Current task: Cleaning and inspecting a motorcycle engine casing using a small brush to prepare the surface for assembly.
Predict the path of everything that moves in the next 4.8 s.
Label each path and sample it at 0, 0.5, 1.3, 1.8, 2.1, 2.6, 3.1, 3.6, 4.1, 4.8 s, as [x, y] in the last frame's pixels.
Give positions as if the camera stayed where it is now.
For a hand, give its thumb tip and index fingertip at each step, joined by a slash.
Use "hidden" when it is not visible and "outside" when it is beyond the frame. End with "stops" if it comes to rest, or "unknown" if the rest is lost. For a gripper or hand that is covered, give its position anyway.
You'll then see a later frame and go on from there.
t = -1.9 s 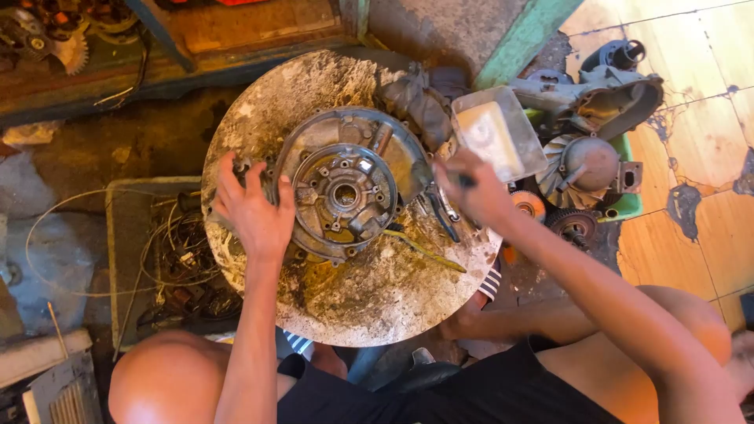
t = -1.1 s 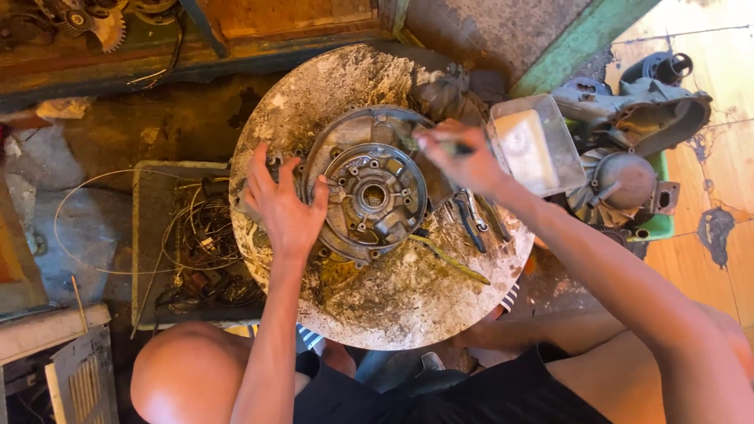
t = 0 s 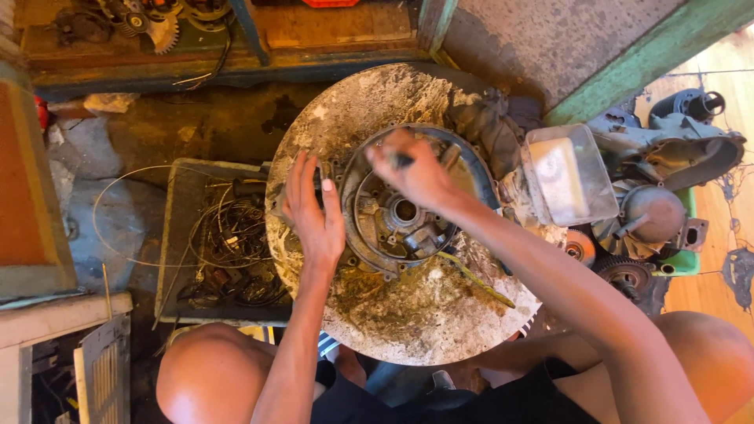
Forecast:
small black-handled paintbrush: [391, 159] [407, 142] [445, 134] [369, 202] [369, 197] [370, 215] [342, 194] [334, 228] [299, 224] [283, 212]
left hand: [325, 183]/[316, 156] [326, 186]/[316, 161] [325, 186]/[317, 163] [302, 213]/[313, 162] [295, 214]/[311, 162] [271, 224]/[300, 166] [265, 230]/[292, 184] [245, 236]/[276, 191] [204, 255]/[239, 202] [204, 251]/[242, 203]
right hand: [377, 158]/[384, 174] [394, 138]/[406, 157] [431, 135]/[431, 144] [354, 203]/[351, 209] [352, 201]/[346, 202] [352, 221]/[354, 228] [330, 194]/[339, 214] [318, 235]/[331, 245] [281, 227]/[295, 236] [261, 221]/[266, 220]

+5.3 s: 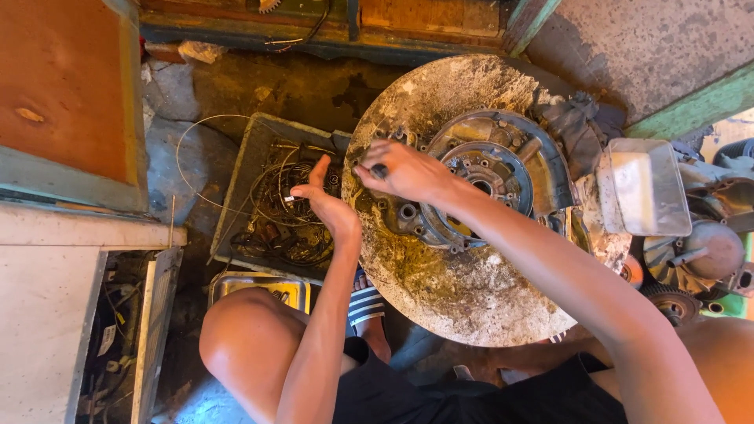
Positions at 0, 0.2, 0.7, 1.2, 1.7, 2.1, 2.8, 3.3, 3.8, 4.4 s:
small black-handled paintbrush: [373, 171] [371, 190] [384, 198] [391, 194] [393, 234] [427, 282] [387, 249] [415, 172] [421, 178] [429, 268]
left hand: [291, 189]/[326, 154] [290, 189]/[324, 153] [289, 191]/[329, 154] [298, 187]/[337, 154] [297, 188]/[338, 154] [305, 182]/[347, 152] [307, 180]/[349, 150] [295, 179]/[340, 147] [308, 174]/[351, 148] [312, 173]/[358, 153]
right hand: [363, 178]/[366, 177] [365, 210]/[380, 212] [374, 208]/[378, 209] [383, 209]/[389, 205] [396, 241]/[399, 237] [409, 267]/[404, 255] [390, 250]/[386, 240] [397, 172]/[406, 198] [407, 176]/[419, 196] [420, 250]/[418, 240]

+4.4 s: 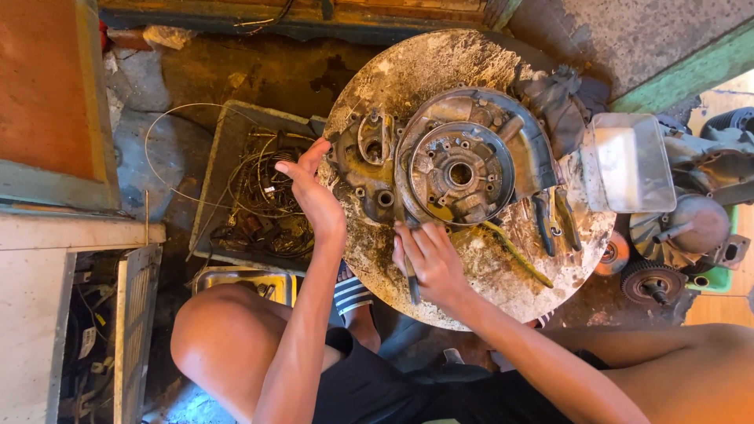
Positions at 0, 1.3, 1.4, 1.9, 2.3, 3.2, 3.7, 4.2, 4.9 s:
small black-handled paintbrush: [408, 259] [402, 160] [409, 153] [376, 161] [412, 128] [400, 125] [401, 124] [397, 138] [402, 149]
right hand: [398, 241]/[396, 230] [388, 177]/[402, 197] [393, 165]/[403, 181] [360, 171]/[369, 179] [395, 123]/[399, 125] [381, 122]/[381, 127] [375, 113]/[373, 121] [372, 130]/[373, 141] [378, 149]/[380, 161]

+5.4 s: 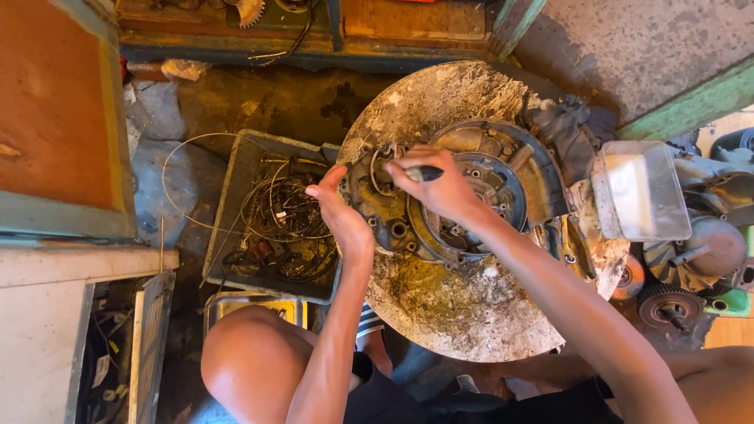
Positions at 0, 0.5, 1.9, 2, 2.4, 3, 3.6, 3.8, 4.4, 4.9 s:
small black-handled paintbrush: [411, 173] [406, 185] [376, 142] [366, 162] [367, 163] [356, 178] [374, 162] [372, 167] [373, 188] [414, 232]
left hand: [308, 187]/[346, 165] [311, 186]/[349, 165] [295, 188]/[332, 170] [279, 193]/[318, 168] [286, 189]/[310, 179] [280, 193]/[303, 182] [281, 194]/[304, 181] [283, 191]/[307, 179] [290, 190]/[313, 177] [298, 190]/[320, 180]
right hand: [390, 173]/[391, 180] [388, 183]/[384, 180] [360, 144]/[363, 139] [350, 167]/[350, 167] [352, 173]/[354, 171] [335, 186]/[340, 185] [357, 166]/[363, 163] [360, 181]/[368, 177] [362, 198]/[370, 198] [410, 231]/[409, 223]

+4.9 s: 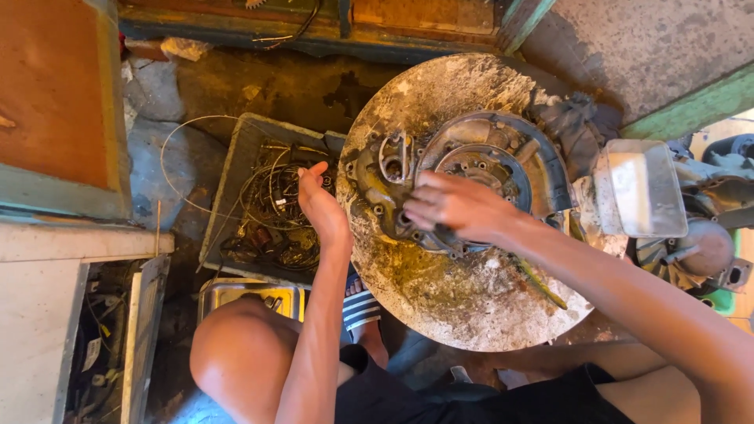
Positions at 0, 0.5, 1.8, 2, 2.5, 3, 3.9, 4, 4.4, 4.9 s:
small black-handled paintbrush: [422, 220] [440, 119] [431, 145] [433, 148] [440, 226] [482, 271] [464, 302] [481, 305] [574, 258] [542, 210]
left hand: [306, 175]/[328, 165] [321, 166]/[342, 158] [335, 162]/[353, 155] [341, 160]/[361, 154] [345, 160]/[364, 153] [346, 166]/[364, 159] [429, 185]/[431, 176] [450, 194]/[435, 189] [485, 256]/[448, 244] [472, 269]/[450, 271]
right hand: [419, 219]/[417, 211] [413, 126]/[421, 138] [418, 140]/[413, 141] [418, 141]/[421, 162] [424, 222]/[421, 223] [463, 262]/[455, 258] [449, 286]/[447, 280] [467, 282]/[467, 277] [559, 233]/[546, 249] [526, 203]/[525, 212]

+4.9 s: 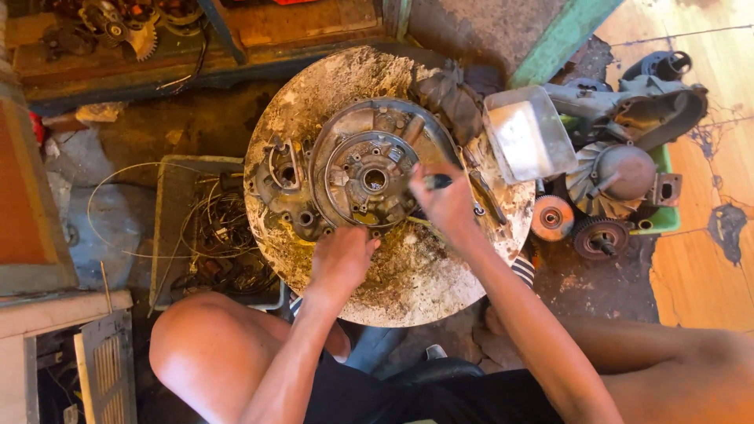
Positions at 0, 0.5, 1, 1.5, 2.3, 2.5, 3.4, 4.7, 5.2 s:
small black-handled paintbrush: [424, 181] [373, 137] [360, 144] [390, 114] [540, 96] [537, 141] [455, 134] [447, 189] [435, 226]
left hand: [378, 253]/[364, 261] [370, 251]/[359, 264] [341, 211]/[324, 234] [339, 214]/[308, 219] [353, 220]/[324, 223] [373, 212]/[350, 205] [392, 209]/[371, 203] [379, 211]/[354, 197] [366, 245]/[341, 240]
right hand: [407, 179]/[410, 187] [353, 139]/[350, 126] [338, 145]/[336, 143] [370, 105]/[373, 102] [513, 96]/[517, 89] [528, 139]/[520, 133] [443, 136]/[434, 132] [450, 186]/[441, 180] [432, 232]/[425, 224]

